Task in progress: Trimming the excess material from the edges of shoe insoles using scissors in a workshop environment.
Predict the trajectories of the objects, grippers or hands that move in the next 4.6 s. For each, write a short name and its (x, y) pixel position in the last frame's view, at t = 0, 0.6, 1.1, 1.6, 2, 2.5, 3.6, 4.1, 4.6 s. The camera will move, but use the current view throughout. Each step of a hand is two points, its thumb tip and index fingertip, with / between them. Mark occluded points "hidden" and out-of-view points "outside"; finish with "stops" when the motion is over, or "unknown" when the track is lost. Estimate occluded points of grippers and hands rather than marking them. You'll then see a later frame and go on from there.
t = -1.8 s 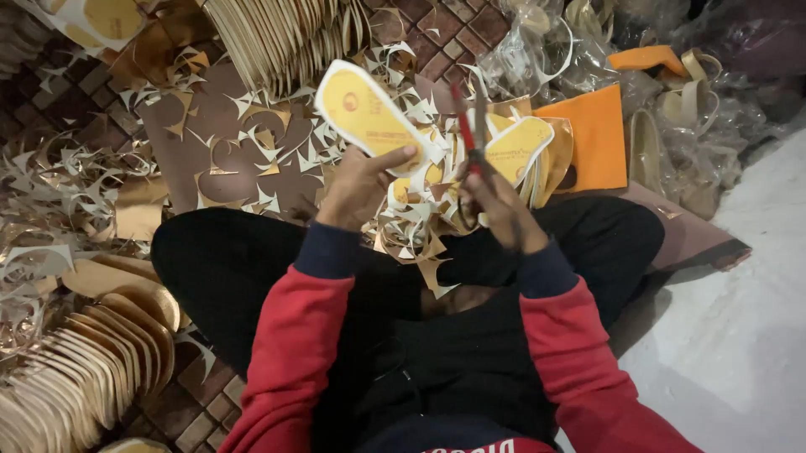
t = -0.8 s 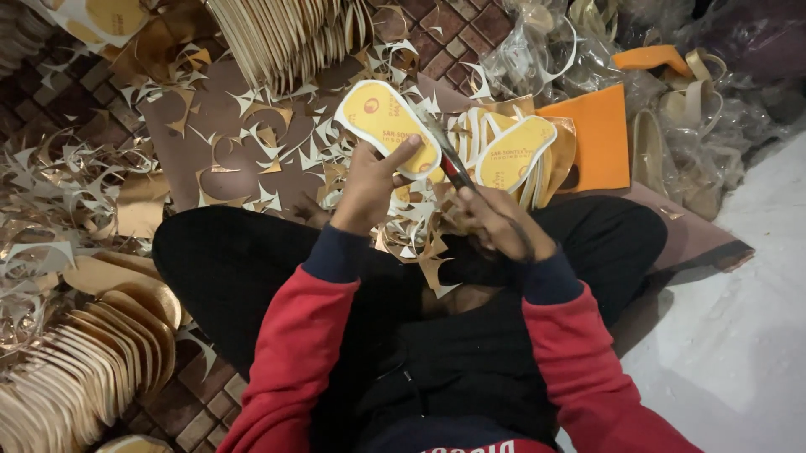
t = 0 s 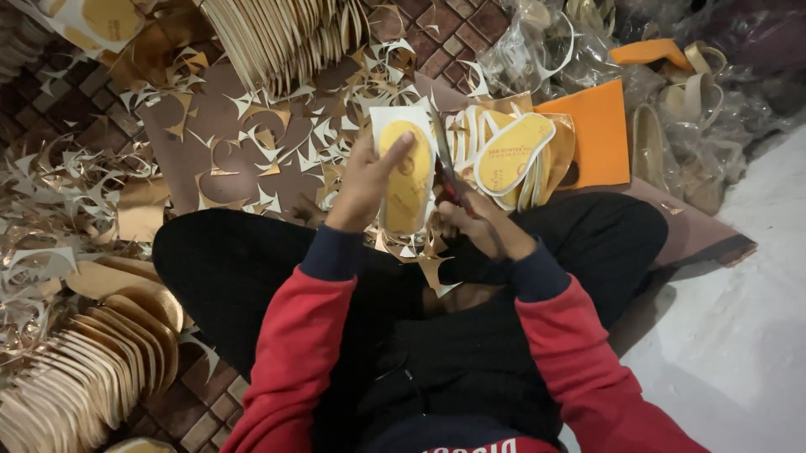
red-and-black scissors: (450, 179) (454, 168) (462, 165) (444, 169) (450, 157) (459, 160) (504, 142) (540, 139) (533, 138)
yellow insole with white edge: (404, 171) (406, 186) (407, 167) (372, 143) (383, 145) (385, 138) (458, 162) (497, 159) (501, 151)
yellow insole with white edge: hidden hidden hidden hidden hidden hidden hidden (418, 139) (415, 158)
left hand: (411, 129)/(408, 140) (431, 163)/(420, 164) (427, 146)/(431, 144) (401, 136)/(387, 122) (406, 138)/(399, 129) (406, 135)/(402, 124) (451, 171)/(446, 171) (418, 178)/(406, 157) (421, 164)/(412, 146)
right hand: (430, 203)/(427, 205) (455, 188)/(450, 208) (445, 178)/(448, 200) (422, 189)/(435, 202) (451, 166)/(432, 191) (464, 173)/(447, 203) (475, 171)/(484, 167) (512, 153)/(519, 146) (504, 150)/(511, 142)

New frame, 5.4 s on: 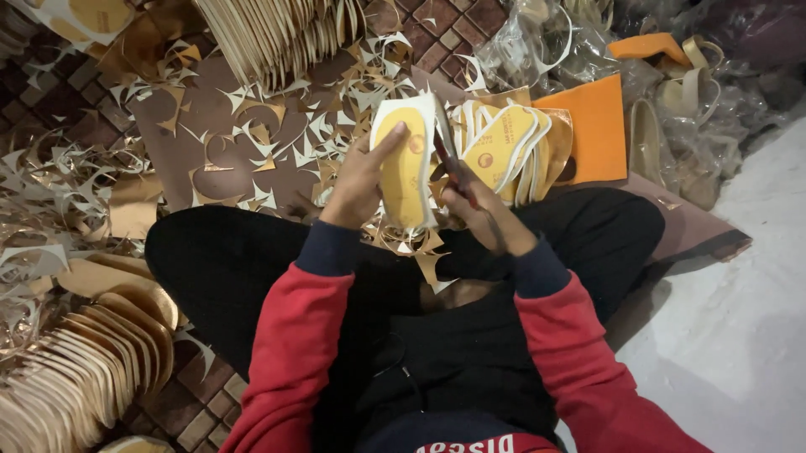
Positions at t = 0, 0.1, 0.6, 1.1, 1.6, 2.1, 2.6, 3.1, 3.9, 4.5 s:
red-and-black scissors: (452, 164) (453, 163) (457, 150) (447, 163) (448, 160) (459, 158) (452, 155) (443, 158) (448, 156) (472, 152)
yellow insole with white edge: (405, 164) (404, 161) (405, 161) (403, 159) (407, 163) (414, 181) (379, 147) (377, 141) (376, 134) (422, 156)
left hand: (403, 133)/(404, 138) (408, 128)/(406, 137) (409, 132)/(405, 140) (412, 128)/(404, 135) (418, 127)/(409, 136) (433, 151)/(422, 156) (442, 167)/(422, 179) (401, 130)/(394, 123) (400, 132)/(397, 126) (442, 171)/(433, 174)
right hand: (432, 188)/(428, 176) (447, 179)/(433, 184) (459, 158)/(441, 186) (424, 184)/(424, 186) (443, 169)/(434, 195) (465, 166)/(452, 196) (446, 167)/(436, 191) (428, 153)/(421, 190) (454, 172)/(445, 200) (449, 173)/(453, 166)

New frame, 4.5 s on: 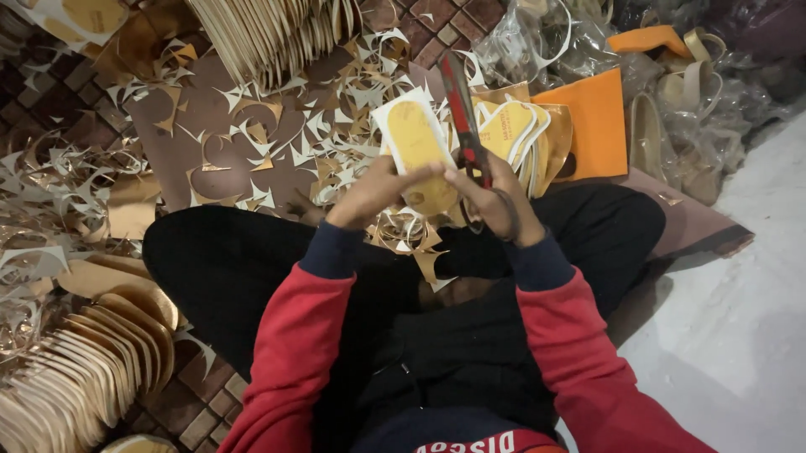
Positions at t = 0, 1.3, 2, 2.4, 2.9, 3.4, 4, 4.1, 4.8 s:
red-and-black scissors: (470, 148) (444, 159) (498, 134) (461, 151) (441, 156) (456, 161) (530, 129) (535, 135) (470, 150)
yellow insole with white edge: (419, 154) (404, 184) (421, 168) (357, 107) (369, 124) (390, 125) (488, 137) (488, 148) (455, 134)
yellow insole with white edge: hidden hidden hidden hidden hidden hidden (406, 137) (406, 137) (424, 138)
left hand: (440, 168)/(430, 171) (421, 147)/(413, 148) (410, 151)/(402, 130) (393, 122)/(389, 113) (411, 124)/(405, 117) (431, 144)/(419, 129) (426, 163)/(415, 169) (409, 158)/(382, 141) (435, 173)/(432, 153)
right hand: (447, 170)/(450, 163) (438, 176)/(431, 194) (500, 139)/(472, 153) (463, 168)/(454, 181) (441, 176)/(424, 197) (451, 182)/(447, 201) (492, 151)/(510, 149) (506, 146)/(528, 145) (433, 174)/(444, 165)

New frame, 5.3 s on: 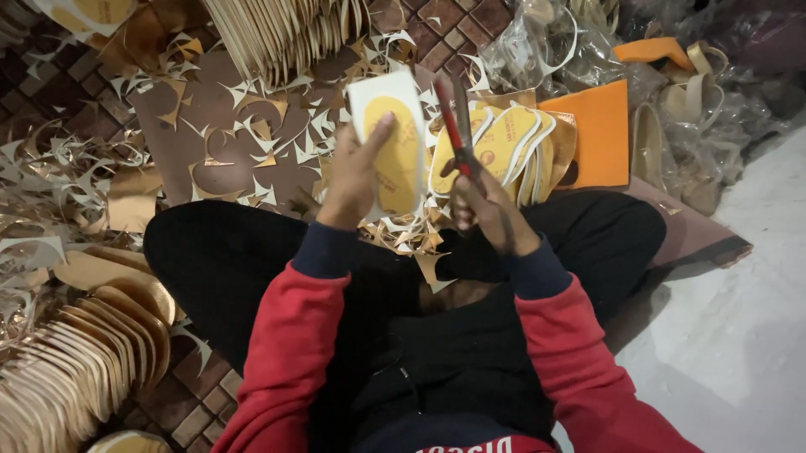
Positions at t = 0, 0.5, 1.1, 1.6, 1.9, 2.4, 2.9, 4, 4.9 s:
red-and-black scissors: (463, 157) (460, 159) (452, 169) (458, 167) (466, 168) (465, 160) (452, 156) (462, 158) (458, 179)
yellow insole with white edge: (392, 146) (391, 144) (404, 154) (413, 169) (419, 178) (386, 135) (381, 132) (409, 132) (410, 141)
left hand: (388, 118)/(386, 125) (360, 114)/(376, 115) (412, 124)/(408, 133) (441, 150)/(428, 151) (439, 160)/(429, 167) (458, 166)/(437, 155) (391, 120)/(401, 113) (418, 122)/(418, 124) (417, 134)/(407, 115)
right hand: (457, 178)/(445, 175) (427, 194)/(432, 171) (442, 194)/(430, 167) (455, 181)/(442, 206) (468, 184)/(455, 209) (455, 176)/(458, 198) (458, 165)/(435, 193) (438, 183)/(440, 185) (447, 204)/(430, 186)

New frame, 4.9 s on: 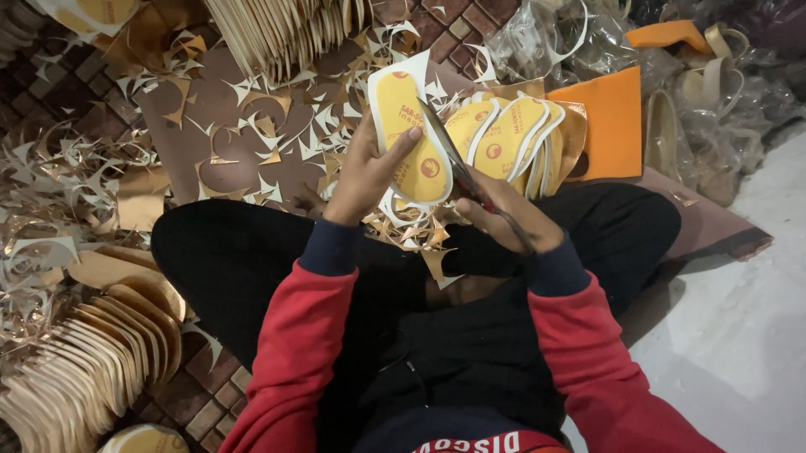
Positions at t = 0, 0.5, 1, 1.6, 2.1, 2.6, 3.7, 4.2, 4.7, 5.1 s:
red-and-black scissors: (462, 174) (463, 169) (479, 145) (451, 164) (460, 151) (470, 167) (443, 165) (453, 161) (463, 170) (460, 167)
yellow insole with white edge: (413, 136) (416, 137) (421, 139) (420, 167) (424, 173) (408, 197) (367, 109) (379, 113) (387, 116) (393, 120)
left hand: (420, 129)/(410, 109) (426, 138)/(419, 116) (434, 136)/(424, 125) (424, 131)/(411, 111) (429, 137)/(424, 116) (434, 175)/(439, 165) (409, 114)/(404, 103) (411, 116)/(404, 108) (418, 131)/(410, 116) (430, 140)/(419, 121)
right hand: (451, 200)/(434, 181) (452, 182)/(443, 199) (468, 163)/(459, 172) (427, 174)/(427, 189) (450, 160)/(438, 205) (482, 179)/(485, 214) (439, 192)/(421, 186) (447, 178)/(448, 205) (463, 184)/(474, 221) (451, 179)/(460, 208)

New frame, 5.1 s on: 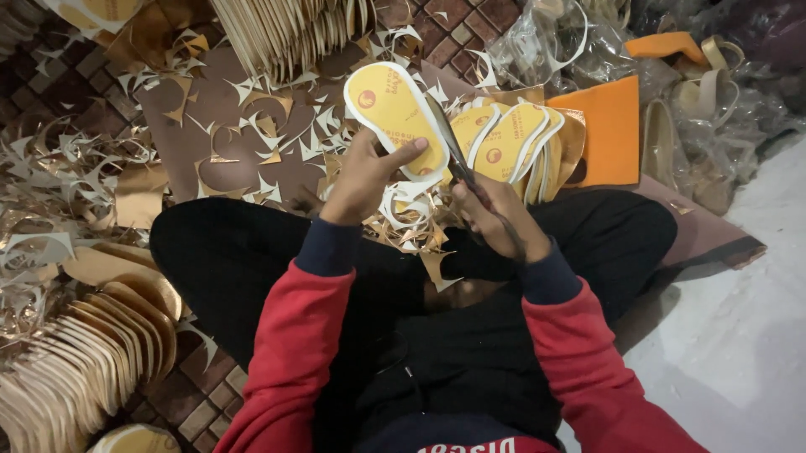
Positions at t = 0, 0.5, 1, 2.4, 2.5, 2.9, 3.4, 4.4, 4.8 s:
red-and-black scissors: (461, 170) (467, 173) (559, 124) (453, 178) (446, 181) (453, 165) (453, 168) (508, 146) (455, 171)
yellow insole with white edge: (395, 122) (410, 132) (504, 156) (503, 164) stops
yellow insole with white edge: hidden hidden hidden (412, 182) (411, 183) (423, 181) (423, 180) (378, 128) (405, 95)
left hand: (431, 143)/(421, 124) (440, 160)/(432, 138) (474, 191)/(459, 149) (401, 116)/(401, 126) (408, 122)/(405, 135) (432, 131)/(424, 131) (432, 132)/(425, 132) (365, 106)/(351, 91) (428, 143)/(413, 116)
right hand: (451, 181)/(459, 210) (448, 176)/(452, 215) (553, 135)/(526, 151) (448, 188)/(428, 171) (424, 200)/(415, 177) (447, 167)/(407, 166) (441, 163)/(409, 167) (531, 155)/(487, 175) (437, 198)/(435, 184)

